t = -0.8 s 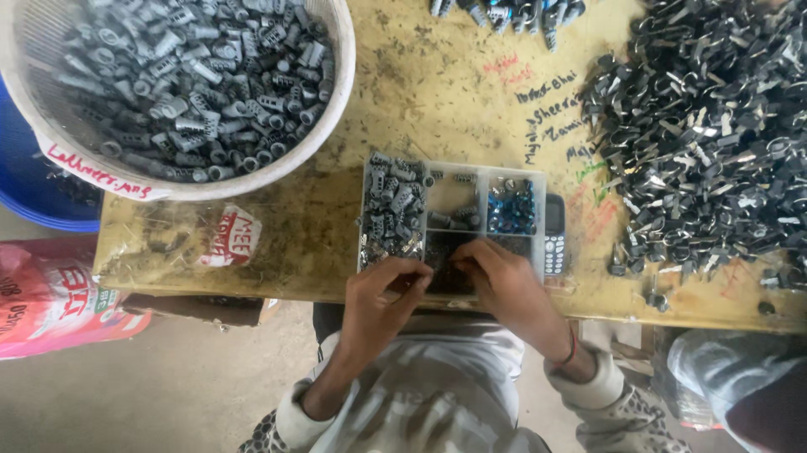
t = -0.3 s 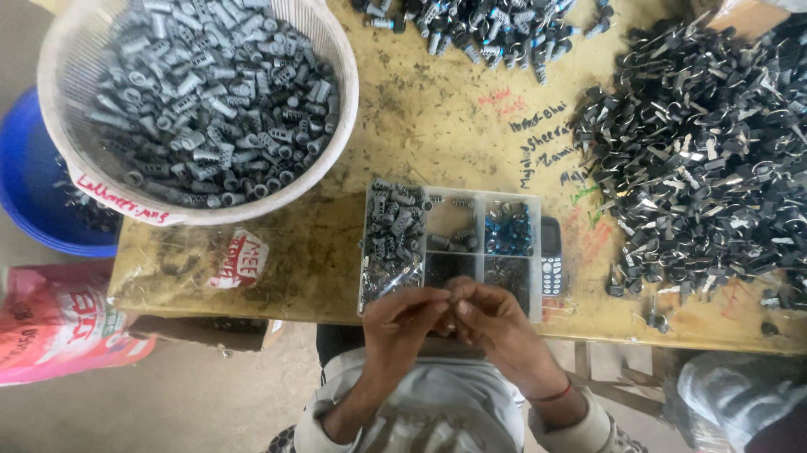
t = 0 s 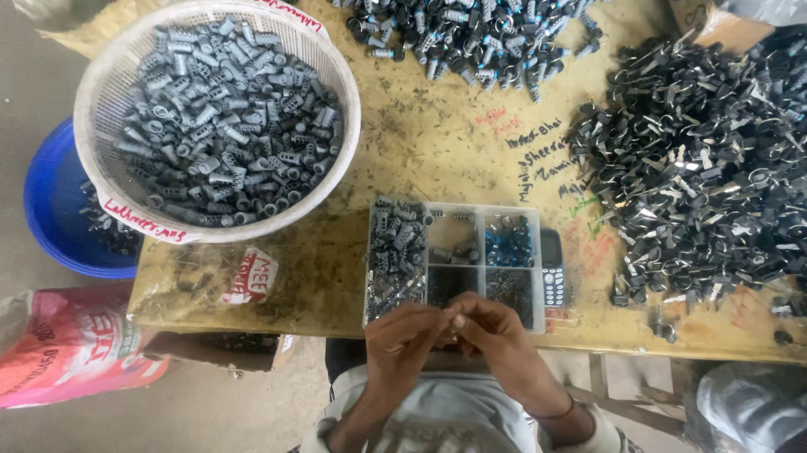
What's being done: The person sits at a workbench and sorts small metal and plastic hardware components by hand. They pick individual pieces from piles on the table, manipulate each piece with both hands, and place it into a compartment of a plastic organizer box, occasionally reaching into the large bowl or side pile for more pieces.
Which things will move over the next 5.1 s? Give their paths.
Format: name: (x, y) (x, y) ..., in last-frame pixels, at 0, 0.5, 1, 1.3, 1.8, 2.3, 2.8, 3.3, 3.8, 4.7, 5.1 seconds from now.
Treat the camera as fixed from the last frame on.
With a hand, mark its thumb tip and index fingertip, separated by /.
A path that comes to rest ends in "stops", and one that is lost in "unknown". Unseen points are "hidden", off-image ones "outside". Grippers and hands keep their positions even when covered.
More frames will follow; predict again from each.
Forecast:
small metal contact piece: (451, 318) (449, 329) (444, 316) (461, 329) (465, 331) (461, 342) (460, 329) (458, 325) (461, 326) hidden hidden
grey plastic barrel: hidden hidden hidden hidden hidden (468, 256) (476, 243) (485, 231) (473, 322) stops
left hand: (443, 323)/(448, 310) (442, 330)/(442, 328) (441, 317)/(443, 310) (454, 328)/(457, 322) (454, 336)/(455, 326) (454, 347)/(458, 342) (455, 329)/(458, 327) (454, 327)/(454, 327) (459, 328)/(457, 329) (470, 341)/(467, 320) (454, 324)/(457, 313)
right hand: (458, 320)/(449, 319) (462, 336)/(454, 324) (507, 295)/(507, 283) (474, 343)/(475, 329) (477, 340)/(482, 321) (474, 344)/(468, 320) (473, 233)/(470, 216) (485, 236)/(490, 218) (497, 332)/(469, 306) (471, 339)/(479, 311) (510, 217)/(513, 216)

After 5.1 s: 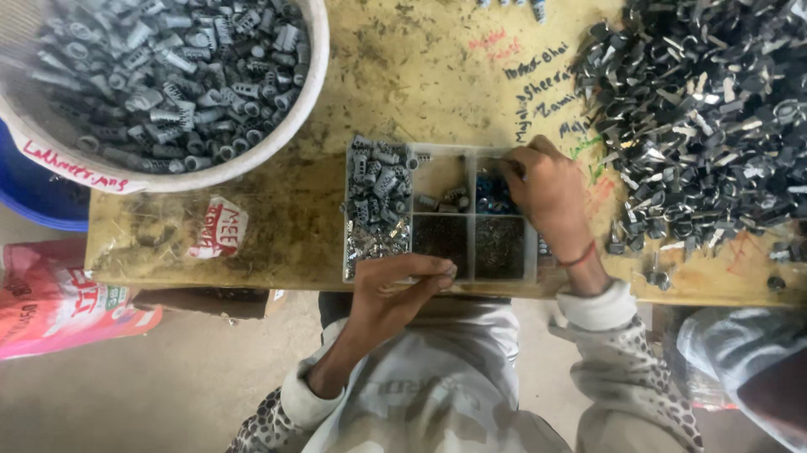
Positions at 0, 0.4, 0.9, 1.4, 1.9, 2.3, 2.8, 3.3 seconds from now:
grey plastic barrel: (459, 276) (461, 273) (448, 287) (448, 290) (465, 280) hidden hidden hidden
small blue cap: hidden (466, 269) (453, 287) (455, 290) (471, 280) (465, 298) (457, 318) (448, 355)
left hand: (441, 276)/(444, 264) (451, 295)/(456, 278) (424, 288)/(446, 274) (448, 292)/(452, 272) (469, 286)/(473, 262) (449, 294)/(453, 270) (451, 324)/(461, 305) (443, 362)/(452, 341)
right hand: (504, 160)/(508, 159) (480, 275)/(471, 266) (465, 290)/(466, 267) (514, 281)/(505, 274) (612, 259)/(600, 255) (495, 294)/(481, 258) (487, 331)/(471, 275) (470, 367)/(445, 309)

